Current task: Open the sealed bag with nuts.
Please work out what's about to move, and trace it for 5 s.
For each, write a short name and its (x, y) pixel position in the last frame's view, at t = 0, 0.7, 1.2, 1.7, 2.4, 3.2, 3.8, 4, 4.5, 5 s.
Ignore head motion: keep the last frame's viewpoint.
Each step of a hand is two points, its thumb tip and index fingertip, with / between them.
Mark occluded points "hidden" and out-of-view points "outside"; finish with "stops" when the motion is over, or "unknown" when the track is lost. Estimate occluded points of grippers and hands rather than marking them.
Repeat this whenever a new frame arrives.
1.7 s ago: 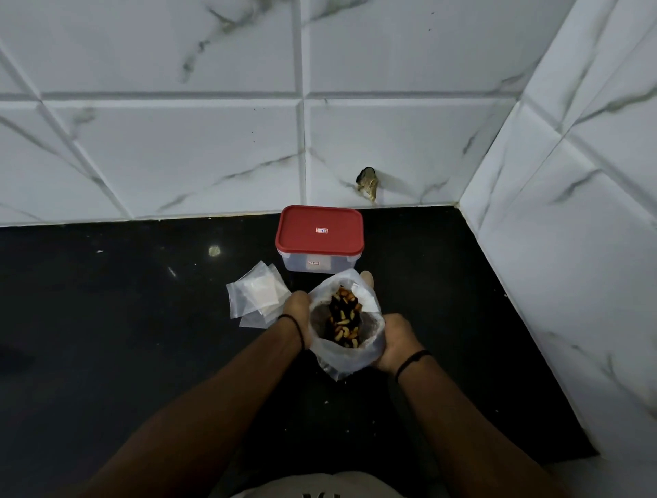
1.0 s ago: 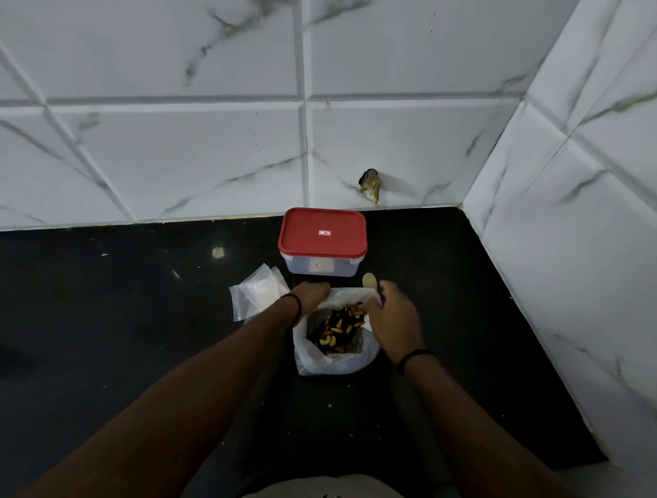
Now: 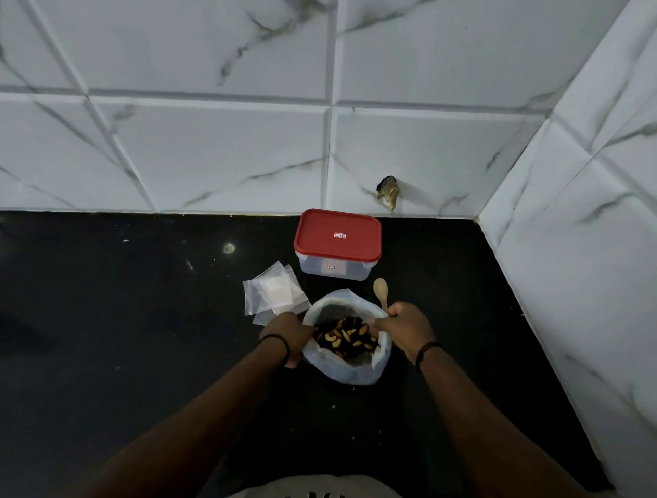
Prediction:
white plastic bag of mixed nuts: (346, 337) (343, 333) (344, 326) (353, 330) (340, 330) (348, 333) (362, 331) (395, 313) (424, 324) (420, 325)
left hand: (309, 327)/(303, 336) (314, 318)/(312, 321) (300, 311)/(312, 315) (313, 304)/(315, 308) (318, 302)/(318, 307) (319, 298)/(298, 297) (345, 316)/(336, 315) (378, 298)/(375, 297) (410, 313)/(400, 310) (362, 286)/(360, 296)
right hand: (367, 325)/(381, 325) (365, 316)/(365, 325) (390, 318)/(380, 318) (402, 319)/(396, 330) (368, 320)/(375, 318) (375, 318)/(376, 321) (382, 323)/(385, 325) (422, 308)/(424, 316) (453, 328)/(455, 330) (437, 290)/(435, 296)

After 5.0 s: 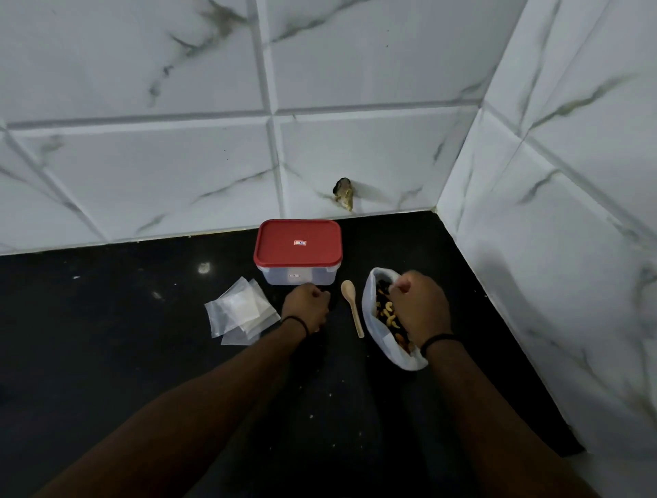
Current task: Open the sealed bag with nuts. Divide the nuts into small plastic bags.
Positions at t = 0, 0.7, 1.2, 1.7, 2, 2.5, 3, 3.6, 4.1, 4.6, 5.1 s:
white plastic bag of mixed nuts: (388, 320) (398, 314) (399, 320) (373, 320) (375, 319) stops
small wooden spoon: (353, 307) (332, 305) (416, 313) (378, 314) (382, 316) (389, 317) stops
small clear zip bag: (236, 309) (236, 309) (236, 309) (236, 309) (236, 309) (237, 299) (232, 310) (269, 323) (252, 325) (264, 326) (271, 319)
left hand: (325, 291)/(326, 301) (302, 302)/(302, 316) (392, 304)/(368, 314) (351, 313)/(342, 313) (357, 301)/(343, 316) (244, 299)/(248, 315) (200, 308)/(205, 323) (237, 334)/(246, 337) (253, 338)/(253, 345) (257, 339)/(261, 343) (261, 343)/(254, 351)
right hand: (397, 285)/(396, 290) (345, 312)/(352, 307) (431, 315)/(431, 323) (397, 317)/(395, 322) (401, 316)/(408, 315) (287, 300)/(289, 307) (240, 305)/(258, 293) (277, 341)/(287, 339) (252, 351)/(257, 341) (265, 339)/(264, 337) (282, 325)/(287, 323)

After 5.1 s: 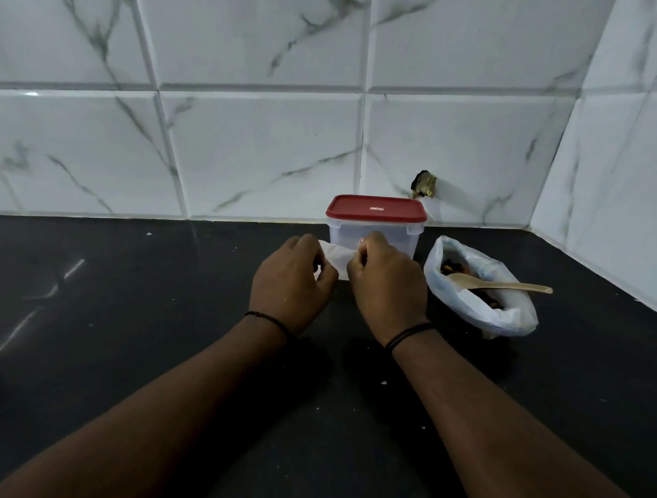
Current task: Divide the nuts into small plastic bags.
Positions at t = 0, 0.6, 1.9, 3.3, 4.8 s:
small wooden spoon: (497, 285) (497, 285) (497, 285) (489, 274) (439, 259)
small clear zip bag: (339, 261) (331, 271) (325, 273) (428, 288) (400, 271)
left hand: (328, 261)/(319, 265) (340, 288)/(332, 239) (346, 287)/(331, 265) (447, 299)/(433, 275) (423, 276)/(403, 259)
right hand: (357, 246)/(362, 249) (340, 249)/(349, 252) (340, 246)/(327, 259) (509, 275)/(504, 268) (464, 250)/(461, 263)

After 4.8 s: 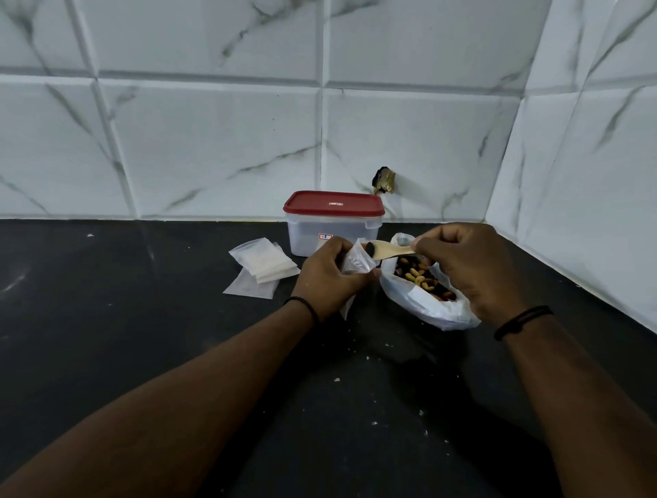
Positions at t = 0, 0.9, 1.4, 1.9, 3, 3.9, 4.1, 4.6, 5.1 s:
small wooden spoon: (393, 251) (451, 259) (441, 272) (452, 269) (397, 255) (442, 272) (446, 273) (436, 244) (401, 250)
small clear zip bag: (357, 265) (362, 266) (373, 274) (370, 271) (358, 265) (384, 278) (381, 277) (363, 266) (363, 267)
left hand: (379, 269)/(360, 253) (390, 269)/(369, 251) (396, 281)/(379, 253) (392, 277)/(377, 254) (383, 269)/(366, 251) (402, 288)/(393, 257) (400, 285)/(391, 256) (383, 267)/(369, 247) (390, 269)/(366, 249)
right hand: (417, 240)/(414, 253) (469, 247)/(463, 255) (446, 266)/(453, 276) (467, 260)/(474, 274) (392, 263)/(393, 256) (462, 258)/(452, 263) (465, 262)/(460, 268) (463, 234)/(463, 234) (399, 253)/(395, 248)

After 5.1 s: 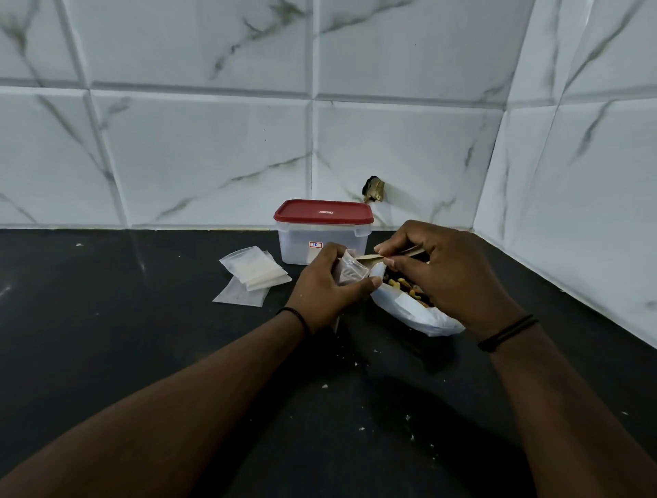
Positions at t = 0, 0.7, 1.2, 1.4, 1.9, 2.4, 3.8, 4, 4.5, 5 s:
small wooden spoon: (386, 256) (429, 277) (437, 265) (426, 253) (377, 253) (441, 259) (399, 246) (385, 249) (429, 232) (433, 271)
small clear zip bag: (351, 273) (369, 286) (360, 276) (358, 277) (355, 277) (364, 280) (359, 278) (360, 278) (360, 277) (366, 282)
left hand: (377, 275)/(355, 255) (391, 295)/(378, 265) (382, 283)/(366, 259) (380, 282)/(363, 259) (380, 283)/(359, 258) (385, 288)/(371, 260) (381, 283)/(363, 262) (380, 283)/(362, 260) (381, 284)/(363, 260) (385, 292)/(370, 263)
right hand: (386, 259)/(381, 254) (454, 264)/(441, 258) (477, 246)/(463, 246) (464, 241)/(455, 234) (377, 251)/(376, 233) (455, 244)/(451, 239) (415, 223)/(421, 209) (384, 242)/(389, 219) (445, 214)/(451, 203) (445, 253)/(445, 247)

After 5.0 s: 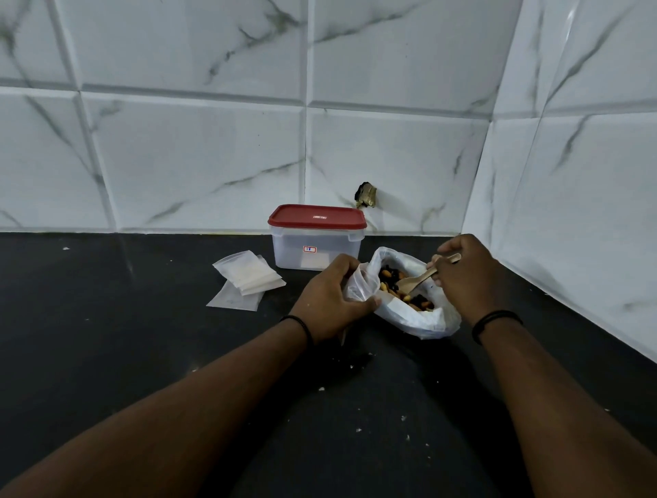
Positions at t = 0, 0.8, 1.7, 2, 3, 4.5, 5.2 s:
small wooden spoon: (425, 275) (432, 270) (386, 249) (432, 257) (421, 267) (414, 288) hidden
small clear zip bag: (360, 286) (359, 285) (356, 281) (360, 282) (360, 283) (346, 276) (350, 272)
left hand: (379, 296)/(364, 267) (376, 293)/(360, 267) (376, 288)/(353, 267) (380, 292)/(360, 269) (379, 293)/(359, 270) (365, 269)/(346, 252) (371, 276)/(343, 253)
right hand: (436, 258)/(436, 252) (460, 253)/(456, 246) (394, 227)/(397, 217) (444, 241)/(445, 237) (456, 254)/(455, 246) (432, 267)/(433, 271) (355, 248)/(365, 268)

